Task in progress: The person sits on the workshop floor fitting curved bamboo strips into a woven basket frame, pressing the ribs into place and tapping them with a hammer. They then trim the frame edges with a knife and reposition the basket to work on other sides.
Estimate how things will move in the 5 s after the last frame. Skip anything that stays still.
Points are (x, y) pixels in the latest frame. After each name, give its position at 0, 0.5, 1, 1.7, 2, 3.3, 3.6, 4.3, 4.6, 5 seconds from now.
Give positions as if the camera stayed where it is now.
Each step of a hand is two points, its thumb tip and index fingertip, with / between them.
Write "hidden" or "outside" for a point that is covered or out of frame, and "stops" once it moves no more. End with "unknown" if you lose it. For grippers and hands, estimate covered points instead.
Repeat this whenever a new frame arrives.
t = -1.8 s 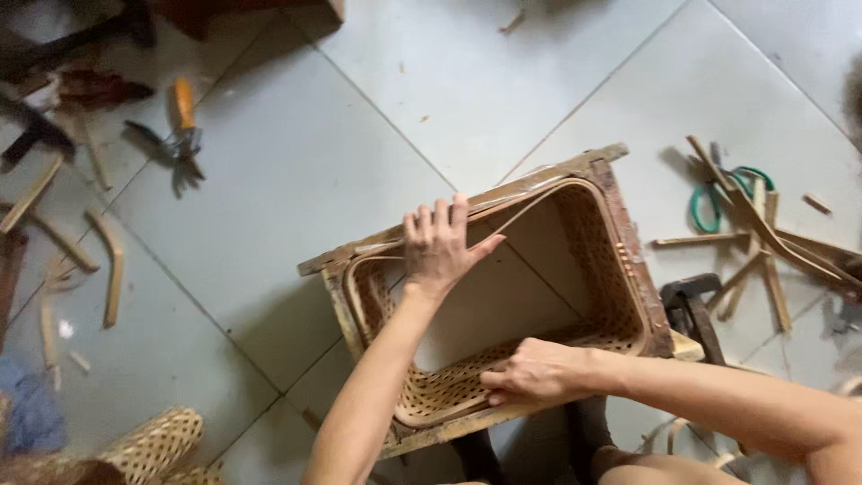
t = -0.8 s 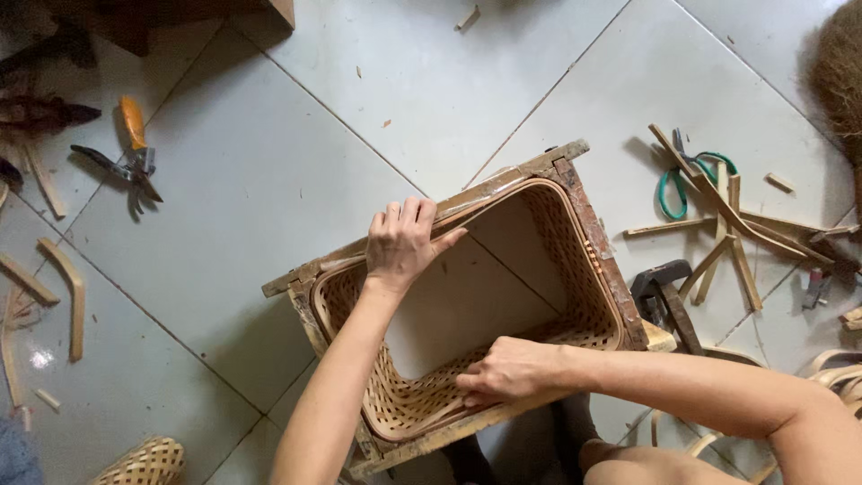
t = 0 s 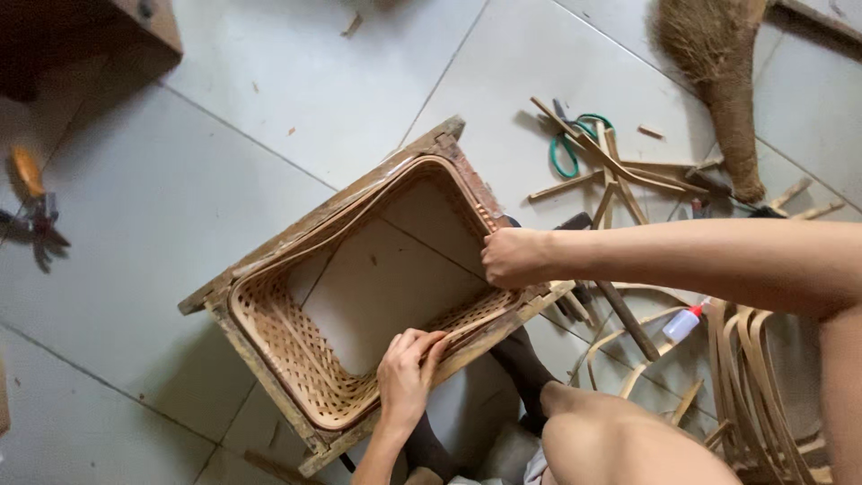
woven basket in wooden frame: (370, 290) (353, 264) (356, 228) (254, 123) (258, 133) (291, 110) (309, 77) (373, 92) (370, 97) (369, 71)
long curved bamboo strip: hidden hidden hidden (629, 57) (620, 77) outside outside (341, 27) outside outside
left hand: (441, 338)/(439, 331) (421, 313)/(419, 310) (426, 328)/(426, 258) (365, 243)/(360, 191) (379, 249)/(366, 227) (438, 29)/(438, 31) outside/(451, 0) (441, 38)/(431, 50) (424, 10)/(408, 28) (509, 98)/(506, 93)
right hand: (506, 270)/(516, 266) (492, 262)/(502, 256) (534, 159)/(527, 151) (623, 86)/(626, 74) (628, 86)/(627, 84) outside outside (274, 37)/(269, 31) outside outside

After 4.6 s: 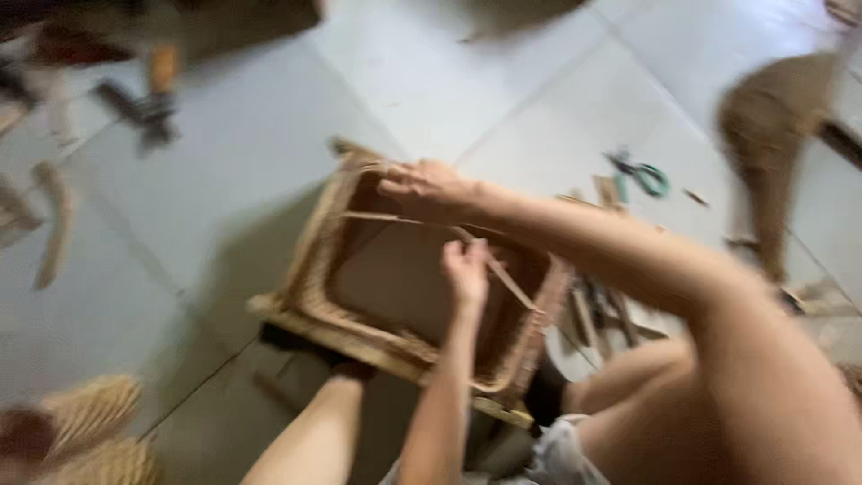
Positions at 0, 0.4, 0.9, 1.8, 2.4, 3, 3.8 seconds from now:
woven basket in wooden frame: (418, 283) (423, 283) (406, 258) (400, 201) (411, 206) (438, 201) (460, 164)
long curved bamboo strip: (451, 232) (420, 245) (437, 76) stops
long curved bamboo strip: hidden (628, 230) (585, 148) (410, 184) (393, 201) (411, 201) (445, 100)
left hand: (481, 235)/(464, 235) (527, 333)/(526, 321) (493, 353)/(488, 334) (493, 237)/(487, 222) (462, 232)/(460, 224) (478, 225)/(476, 214) (419, 102)/(417, 93)
right hand: (402, 212)/(383, 183) (612, 188)/(604, 177) (572, 92)/(572, 87) (341, 121)/(360, 119) (332, 167)/(333, 157) (369, 179)/(364, 166) (514, 273)/(493, 239)

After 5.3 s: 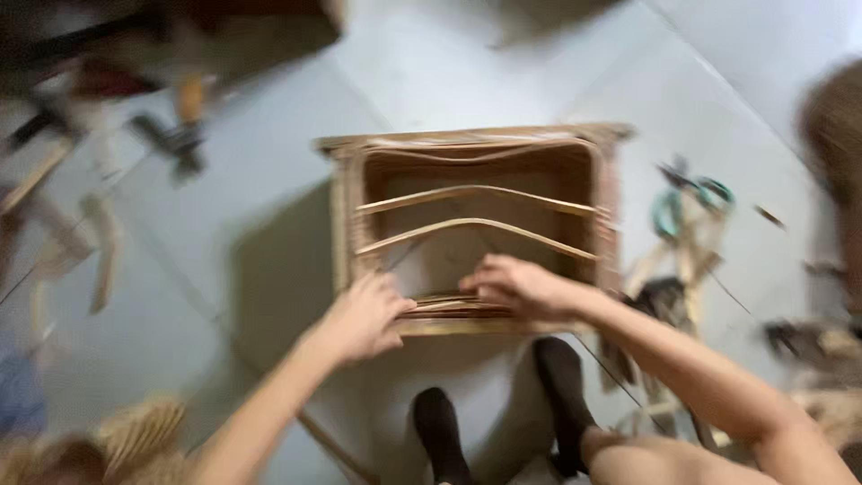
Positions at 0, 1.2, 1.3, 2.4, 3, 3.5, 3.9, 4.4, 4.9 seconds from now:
woven basket in wooden frame: (475, 229) (432, 265) (434, 263) (434, 254) (416, 257) (436, 273) (440, 267) stops
hammer with wooden handle: (669, 323) (687, 316) (685, 326) (655, 312) (657, 350) (660, 367) stops
short curved bamboo strip: hidden (728, 275) (728, 275) (728, 275) (728, 275) (762, 266) (560, 251) (539, 249) (539, 247)
left hand: (400, 338)/(409, 303) (500, 362)/(486, 323) (499, 360)/(487, 321) (502, 345)/(486, 314) (490, 352)/(474, 318) (502, 369)/(490, 333) (514, 364)/(501, 332) (519, 372)/(503, 334) (457, 187)/(457, 170)
right hand: (480, 293)/(463, 286) (671, 300)/(681, 299) (666, 321)/(667, 308) (625, 310)/(629, 290) (657, 307)/(687, 297) (766, 184)/(758, 195) (526, 165)/(518, 165) (496, 169)/(500, 177) (494, 173)/(503, 180)

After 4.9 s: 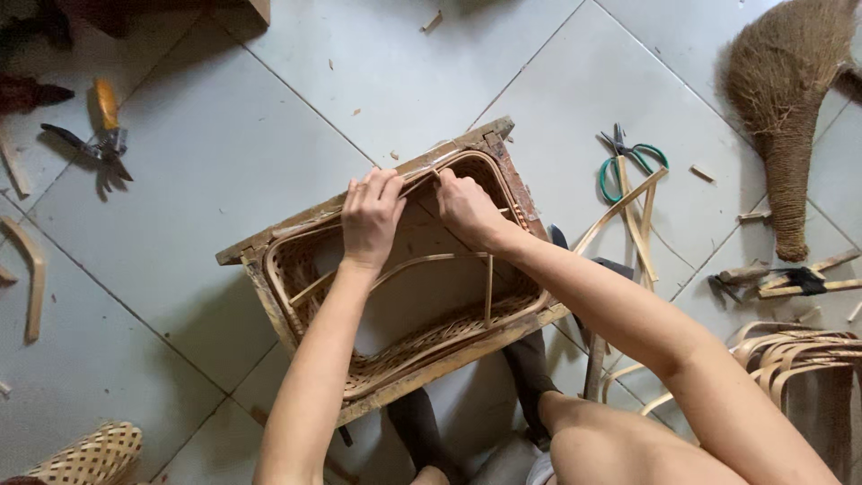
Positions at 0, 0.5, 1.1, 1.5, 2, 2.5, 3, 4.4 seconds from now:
woven basket in wooden frame: (401, 272) (407, 275) (408, 279) (396, 297) (403, 284) (400, 279) (404, 277) (404, 269)
short curved bamboo strip: (616, 209) (616, 209) (616, 209) (616, 209) (634, 222) (461, 265) (443, 272) (445, 262)
left hand: (403, 196)/(401, 180) (407, 197)/(403, 193) (407, 202)/(400, 191) (409, 247)/(403, 224) (447, 395)/(434, 361) (453, 380)/(432, 359) (450, 387)/(433, 360) (369, 206)/(362, 198)
right hand: (435, 181)/(446, 185) (444, 185)/(451, 192) (435, 201)/(439, 200) (442, 209)/(441, 185) (672, 155)/(682, 155) (425, 178)/(413, 180) (402, 198)/(406, 203) (404, 222)/(410, 204)

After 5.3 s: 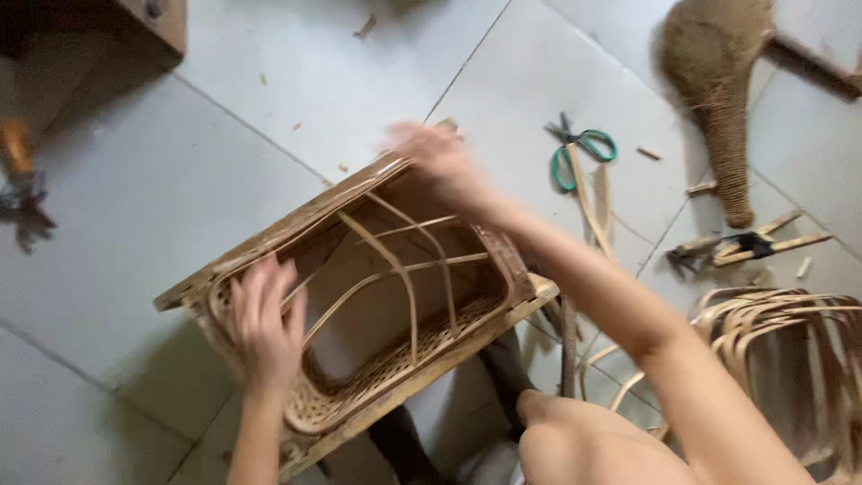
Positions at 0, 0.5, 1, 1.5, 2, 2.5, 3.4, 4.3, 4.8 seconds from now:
woven basket in wooden frame: (366, 296) (374, 284) (376, 276) (380, 265) (377, 264) (365, 275) (384, 255) (389, 244) (392, 247)
short curved bamboo strip: (586, 202) (596, 215) (412, 267) (378, 278) (388, 268) (372, 248) stops
short curved bamboo strip: (603, 209) (603, 209) (603, 209) (603, 209) (603, 209) (603, 209) (372, 266) (355, 270) (366, 273)
left hand: (302, 292)/(293, 276) (410, 396)/(391, 373) (412, 386)/(389, 370) (417, 382)/(389, 369) (309, 213)/(305, 206) (291, 224)/(298, 216) (279, 223)/(274, 217) (279, 218)/(277, 205) (282, 218)/(278, 208)
right hand: (434, 164)/(384, 139) (572, 153)/(575, 146) (388, 169)/(370, 173) (333, 208)/(333, 207) (338, 218)/(343, 213) (376, 207)/(348, 189) (328, 172)/(302, 178) (299, 228)/(305, 222) (317, 224)/(322, 224)

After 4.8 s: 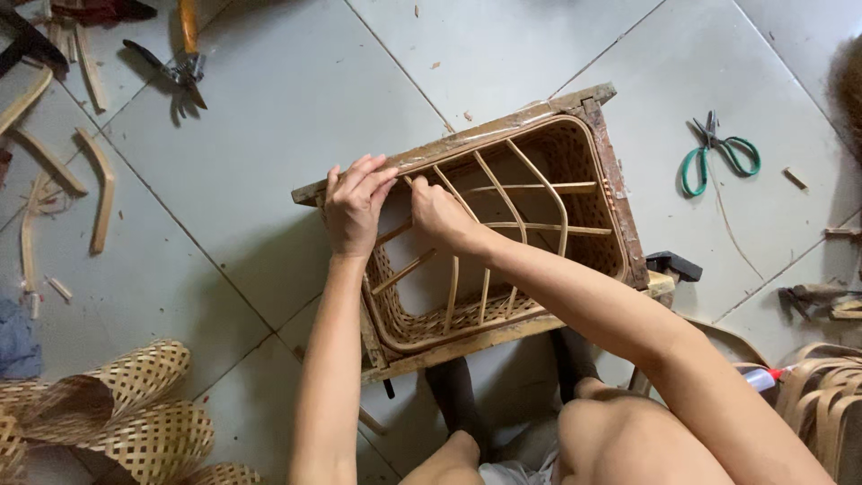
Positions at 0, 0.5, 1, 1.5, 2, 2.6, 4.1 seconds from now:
woven basket in wooden frame: (485, 234) (456, 256) (472, 241) (485, 213) (491, 206) (478, 209) (474, 200)
hammer with wooden handle: (657, 317) (657, 317) (699, 322) (496, 196) (393, 183) (515, 146) (634, 303)
short curved bamboo strip: (454, 253) (454, 232) stops
left hand: (390, 180)/(390, 169) (337, 218)/(342, 207) (355, 303)/(322, 277) (384, 299)/(373, 280) (389, 288)/(360, 279) (392, 308)/(379, 287) (382, 295)/(372, 281)
right hand: (418, 194)/(422, 194) (622, 227)/(619, 189) (672, 294)/(675, 286) (526, 210)/(506, 194) (443, 206)/(416, 159) (553, 181)/(532, 137) (678, 349)/(652, 303)

